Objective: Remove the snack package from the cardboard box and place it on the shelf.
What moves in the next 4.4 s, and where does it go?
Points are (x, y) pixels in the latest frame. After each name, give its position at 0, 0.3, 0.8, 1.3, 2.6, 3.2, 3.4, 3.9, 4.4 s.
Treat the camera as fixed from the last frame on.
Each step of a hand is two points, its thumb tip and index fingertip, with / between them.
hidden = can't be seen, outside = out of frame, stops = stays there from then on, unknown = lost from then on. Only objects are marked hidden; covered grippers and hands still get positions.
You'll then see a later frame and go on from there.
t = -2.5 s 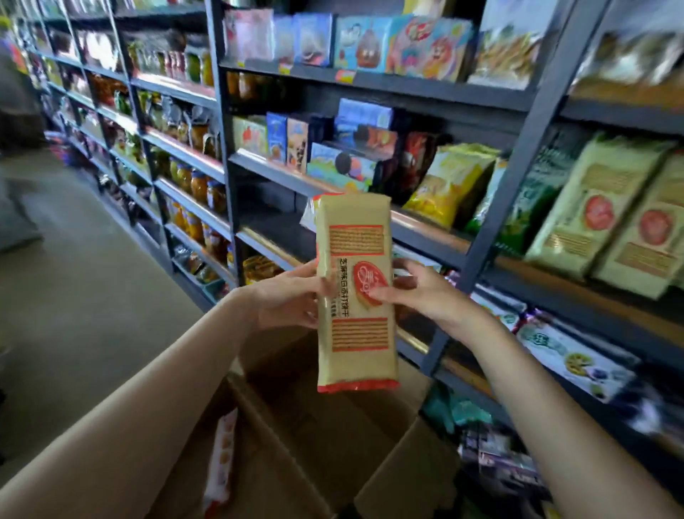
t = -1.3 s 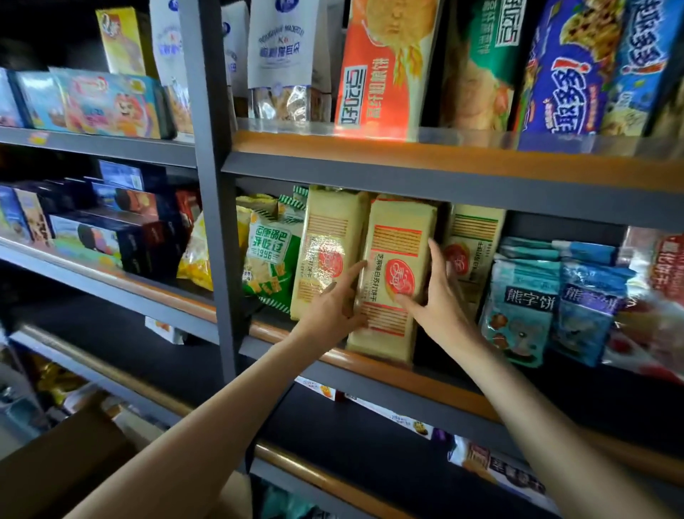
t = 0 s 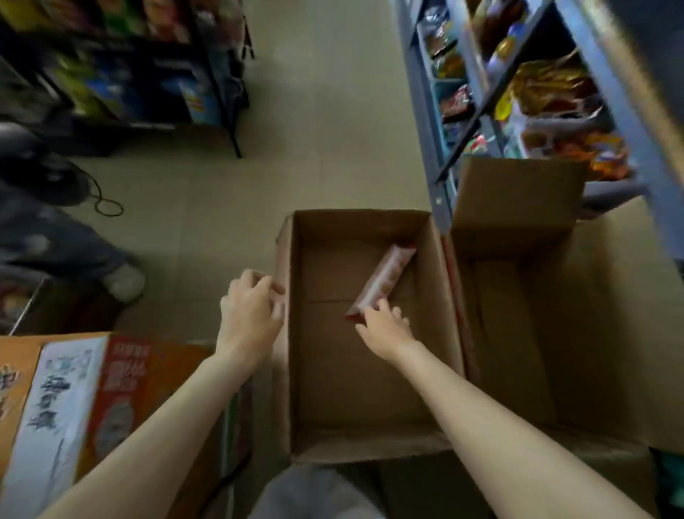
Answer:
white biscuit sleeve with red ends: (382, 281) (383, 279) (374, 292) outside hidden hidden hidden hidden hidden
left hand: (275, 294)/(280, 291) (310, 282)/(314, 278) (317, 280)/(321, 252) outside unknown
right hand: (361, 325)/(362, 310) (370, 310)/(357, 290) (369, 292)/(380, 269) unknown

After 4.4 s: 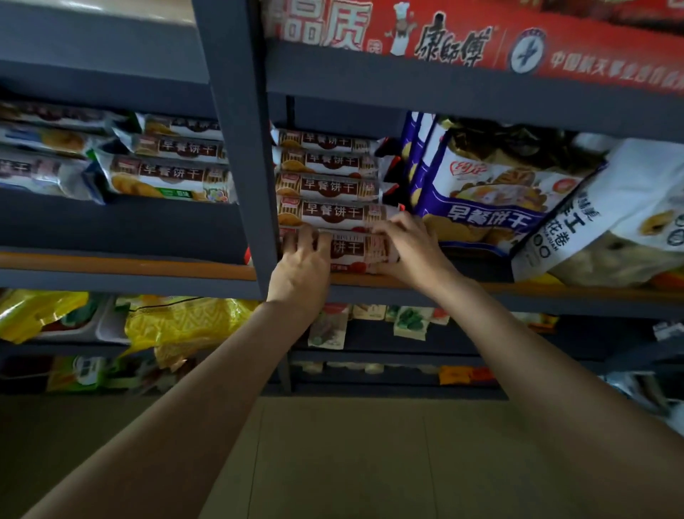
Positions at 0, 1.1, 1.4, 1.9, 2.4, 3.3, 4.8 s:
white biscuit sleeve with red ends: (329, 249) (324, 246) (315, 248) (365, 255) stops
white biscuit sleeve with blue ends: (37, 173) (37, 173) (37, 173) (37, 173) (3, 172) outside outside
left hand: (319, 266)/(322, 222) (347, 235)/(340, 211) (318, 298)/(325, 271) (22, 268)/(51, 230) (60, 202)/(80, 156) outside outside
right hand: (367, 265)/(374, 228) (352, 253)/(349, 224) (361, 270)/(356, 233) (113, 252)/(103, 214) (162, 195)/(149, 143) (46, 185)/(50, 126) (37, 177)/(45, 130)

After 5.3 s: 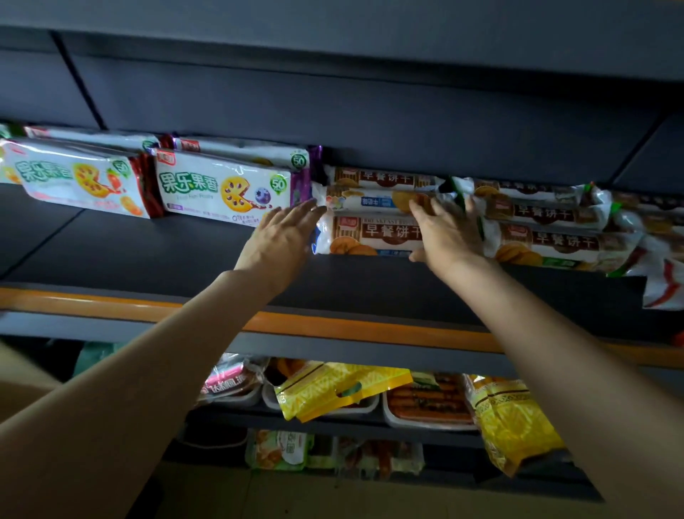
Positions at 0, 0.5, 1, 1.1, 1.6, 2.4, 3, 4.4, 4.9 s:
white biscuit sleeve with blue ends: (385, 233) (371, 237) (371, 237) (371, 237) (378, 236) (398, 233) (401, 236) (391, 232) (409, 233)
left hand: (302, 235)/(322, 188) (184, 227)/(194, 191) (188, 229)/(201, 193) (191, 230)/(203, 193) (325, 244)/(329, 192) (357, 234)/(362, 195) (401, 236)/(410, 186) (420, 242)/(432, 195) (203, 228)/(208, 176)
right hand: (411, 246)/(413, 188) (277, 204)/(236, 157) (310, 199)/(252, 152) (308, 197)/(253, 149) (383, 258)/(406, 206) (407, 248)/(423, 203) (481, 250)/(493, 202) (531, 282)/(513, 202) (282, 221)/(258, 191)

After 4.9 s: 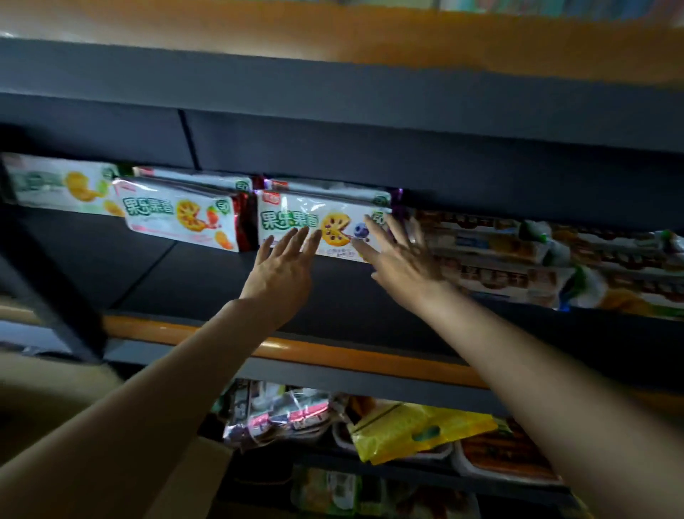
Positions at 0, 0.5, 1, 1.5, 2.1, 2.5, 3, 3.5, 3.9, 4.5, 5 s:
left hand: (307, 266)/(316, 217) (216, 262)/(210, 220) (187, 264)/(180, 225) outside/(35, 286) outside outside outside outside outside outside outside
right hand: (375, 260)/(352, 231) (286, 252)/(271, 236) (246, 242)/(242, 215) (195, 286)/(161, 249) outside outside outside outside outside outside outside

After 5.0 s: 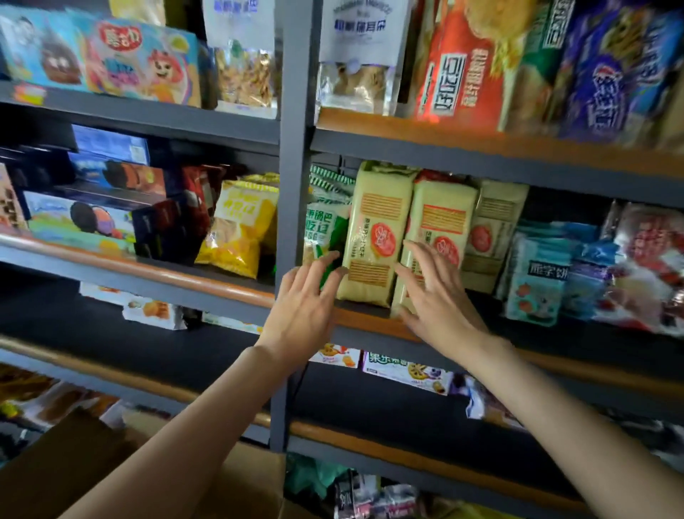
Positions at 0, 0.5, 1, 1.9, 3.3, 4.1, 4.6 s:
left hand: (322, 313)/(335, 278) (200, 265)/(213, 226) (215, 239)/(203, 197) (218, 240)/(217, 191) (347, 263)/(352, 225) (356, 264)/(361, 210) (384, 287)/(398, 217)
right hand: (402, 311)/(397, 265) (246, 263)/(238, 236) (254, 243)/(236, 197) (238, 232)/(225, 204) (410, 275)/(420, 219) (392, 281)/(399, 212) (418, 305)/(440, 222)

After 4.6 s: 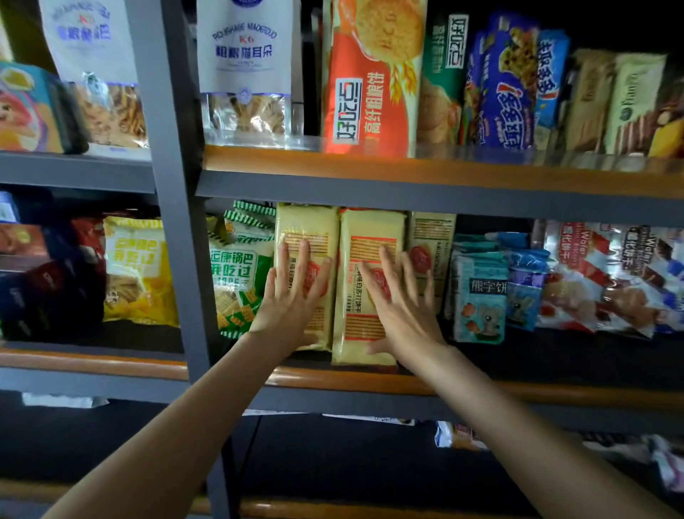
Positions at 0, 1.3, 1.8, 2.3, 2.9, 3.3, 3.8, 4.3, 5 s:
blue bear biscuit bag: (526, 289) (526, 289) (526, 289) (526, 289) (526, 289) (526, 289) (519, 290) (518, 281) (537, 278)
left hand: (321, 330)/(324, 252) (313, 321)/(314, 258) (359, 339)/(365, 252) (382, 319)/(380, 253) (478, 326)/(450, 283) (478, 320)/(449, 273) (485, 310)/(506, 246) (486, 312)/(506, 250) (537, 301)/(552, 267)
right hand: (359, 347)/(368, 254) (376, 314)/(377, 240) (414, 321)/(417, 257) (434, 273)/(411, 242) (487, 310)/(479, 247) (486, 299)/(486, 249) (514, 295)/(505, 240) (538, 272)/(514, 230) (610, 298)/(592, 243)

